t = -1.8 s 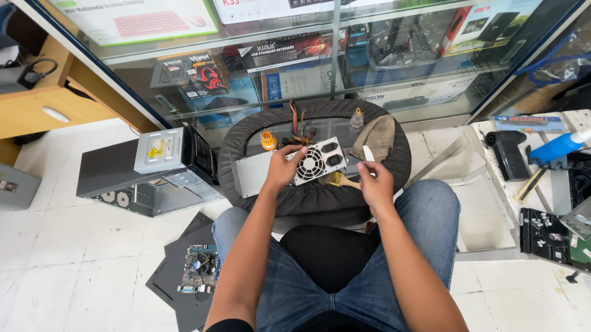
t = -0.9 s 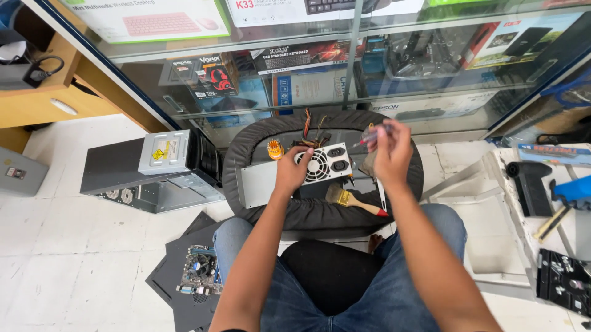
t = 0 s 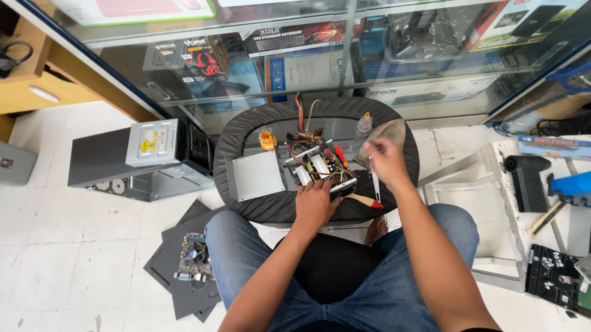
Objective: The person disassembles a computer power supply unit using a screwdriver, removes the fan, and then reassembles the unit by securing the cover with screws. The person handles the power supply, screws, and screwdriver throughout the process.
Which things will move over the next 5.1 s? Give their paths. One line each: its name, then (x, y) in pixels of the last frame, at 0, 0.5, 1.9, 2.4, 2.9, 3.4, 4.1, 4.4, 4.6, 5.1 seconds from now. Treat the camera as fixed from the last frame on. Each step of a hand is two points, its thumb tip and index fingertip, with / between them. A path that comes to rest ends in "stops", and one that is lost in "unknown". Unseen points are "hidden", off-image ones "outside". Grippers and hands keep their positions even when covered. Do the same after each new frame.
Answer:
power supply unit: (320, 171) (319, 165) (311, 162) (311, 162) (311, 162) (311, 162) (305, 161) (308, 161) (312, 159) (315, 160)
grey metal power supply cover: (256, 175) (256, 175) (250, 182) (236, 171) (229, 172) (226, 182) (249, 185) (247, 182) (255, 179) (255, 179)
small purple-grey screwdriver: hidden hidden hidden hidden (355, 140) (383, 128) (343, 136) (325, 140) (334, 131) (351, 120)
left hand: (339, 200)/(332, 183) (330, 196)/(329, 184) (226, 192)/(223, 188) (219, 190)/(211, 190) (217, 190)/(209, 190) (217, 198)/(209, 198) (246, 200)/(226, 194) (260, 185)/(242, 171) (295, 168)/(284, 146) (279, 132)/(276, 129)
right hand: (365, 143)/(369, 144) (346, 193)/(346, 177) (342, 162)/(344, 163) (345, 153)/(346, 153) (344, 140)/(347, 139) (370, 124)/(380, 129) (295, 169)/(306, 151) (314, 147)/(314, 141) (318, 131)/(317, 130) (337, 122)/(338, 120)

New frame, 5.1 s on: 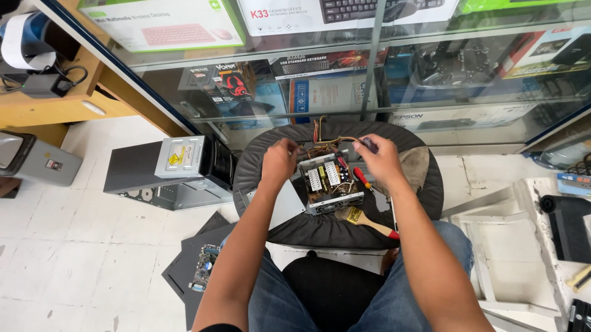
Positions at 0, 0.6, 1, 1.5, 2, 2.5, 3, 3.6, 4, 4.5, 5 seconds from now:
power supply unit: (330, 183) (330, 183) (330, 183) (330, 183) (321, 188) (317, 179) (327, 181) (305, 191) stops
grey metal power supply cover: (284, 203) (284, 203) (284, 203) (270, 203) (261, 186) (353, 170) (405, 158) (372, 166) (434, 151) (479, 163) (498, 165)
small purple-grey screwdriver: (368, 145) (396, 137) (385, 138) (363, 149) hidden hidden hidden hidden hidden hidden hidden
paintbrush with red-tipped handle: (366, 221) (366, 221) (366, 221) (366, 221) (366, 221) (366, 221) (366, 221) (366, 221) (377, 218) (393, 214) (408, 214)
flat white tweezers: (394, 216) (394, 216) (394, 216) (394, 216) (394, 216) (394, 216) (394, 216) (394, 216) (394, 216) (398, 202) (420, 208)
left hand: (296, 152)/(294, 149) (336, 135)/(339, 127) (313, 132)/(311, 124) (247, 206)/(241, 208) (279, 194)/(279, 194) (354, 172)/(346, 176) (317, 208)/(311, 194) (291, 218)/(286, 196) (369, 231)/(373, 209) (397, 217)/(400, 215) (399, 218)/(404, 214)
right hand: (354, 147)/(355, 144) (382, 135)/(383, 131) (376, 137)/(374, 131) (349, 150)/(349, 145) (323, 214)/(323, 192) (359, 211)/(380, 141) (398, 167)/(409, 142) (374, 180)/(396, 141) (429, 163)/(443, 141) (460, 177)/(481, 153) (442, 175)/(481, 150)

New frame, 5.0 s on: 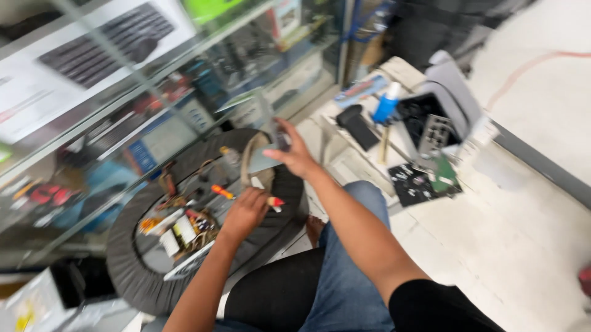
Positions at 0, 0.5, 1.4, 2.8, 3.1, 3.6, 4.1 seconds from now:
power supply unit: (187, 240) (187, 240) (187, 240) (174, 249) (180, 248) stops
grey metal power supply cover: (257, 129) (254, 113) (226, 137) (167, 224) (173, 231) (173, 231) (177, 225)
paintbrush with red-tipped handle: (263, 197) (310, 133) (367, 109) (288, 165) stops
flat white tweezers: (261, 188) (324, 122) (376, 83) hidden hidden hidden hidden
left hand: (268, 203)/(268, 197) (316, 127)/(309, 122) (374, 99)/(356, 86) (158, 276)/(160, 268) (150, 266)/(156, 261) (146, 262)/(148, 260) (150, 254)/(151, 252)
right hand: (263, 153)/(277, 117) (256, 149)/(268, 124) (229, 155)/(240, 133) (185, 256)/(147, 214) (196, 250)/(152, 221) (193, 250)/(151, 222) (204, 239)/(160, 214)

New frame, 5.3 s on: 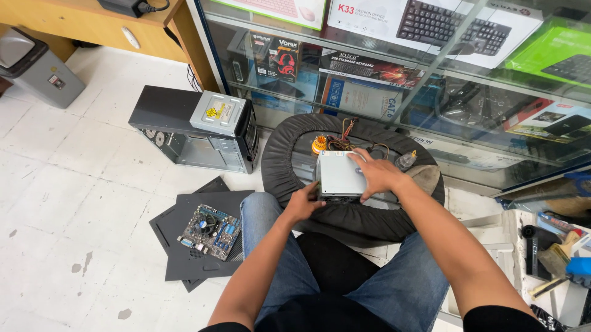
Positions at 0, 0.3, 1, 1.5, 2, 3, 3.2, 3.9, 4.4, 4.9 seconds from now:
power supply unit: (342, 178) (342, 178) (343, 177) (343, 181) (346, 183) (360, 190) (361, 189) (359, 190) (367, 179) (365, 179)
grey metal power supply cover: (343, 172) (342, 173) (344, 174) (344, 177) (346, 181) (360, 189) (361, 189) (359, 190) (369, 177) (368, 178)
left hand: (325, 203)/(317, 182) (321, 201)/(316, 182) (323, 160)/(317, 154) (326, 169)/(314, 165) (333, 176)/(316, 165) (348, 190)/(336, 170) (342, 183)/(338, 168) (340, 184)/(336, 171) (346, 180)/(362, 147) (344, 177)/(374, 156)
right hand: (362, 204)/(350, 156) (355, 205)/(363, 155) (362, 185)/(367, 185) (354, 172)/(361, 171) (358, 176)/(366, 168) (371, 179)/(371, 169) (365, 189)/(371, 170) (361, 188)/(371, 172) (362, 202)/(389, 171) (365, 203)/(387, 173)

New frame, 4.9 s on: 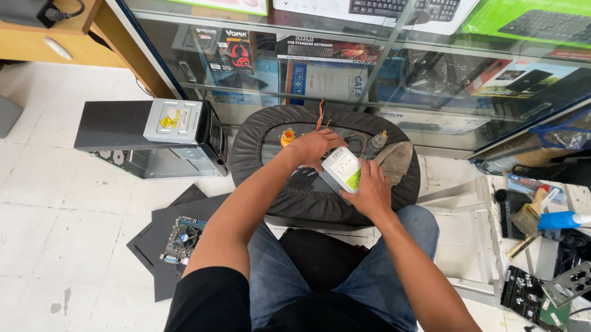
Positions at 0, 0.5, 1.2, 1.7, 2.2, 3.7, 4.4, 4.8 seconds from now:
power supply unit: (341, 170) (336, 171) (333, 168) (343, 182) (338, 185) (325, 183) stops
grey metal power supply cover: (343, 169) (336, 170) (333, 168) (343, 182) (338, 185) (325, 181) stops
small purple-grey screwdriver: (363, 174) (363, 174) (363, 174) (363, 174) (363, 174) (353, 188) (350, 184) (348, 182)
left hand: (319, 171)/(346, 145) (317, 177)/(341, 151) (318, 183)/(334, 154) (326, 198)/(341, 152) (339, 216)/(318, 160) (307, 212)/(304, 158) (310, 170)/(293, 162) (349, 185)/(336, 158)
right hand: (343, 195)/(361, 161) (328, 194)/(353, 157) (326, 190)/(345, 154) (353, 215)/(369, 183) (343, 212)/(357, 189) (360, 188)/(360, 183) (345, 178)/(347, 179) (350, 206)/(350, 197)

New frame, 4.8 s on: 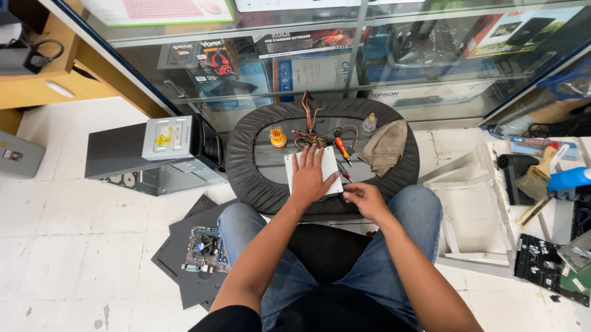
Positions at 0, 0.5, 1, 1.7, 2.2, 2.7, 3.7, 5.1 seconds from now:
left hand: (339, 175)/(322, 149) (344, 172)/(324, 148) (344, 173)/(324, 148) (337, 167)/(320, 148) (340, 166)/(321, 149) (336, 179)/(324, 155) (331, 163)/(326, 155) (330, 161)/(327, 158)
right hand: (345, 195)/(344, 186) (342, 192)/(341, 186) (341, 198)/(342, 188) (348, 189)/(347, 183) (353, 188)/(346, 189) (330, 203)/(324, 203) (337, 194)/(330, 198) (335, 192)/(329, 198)

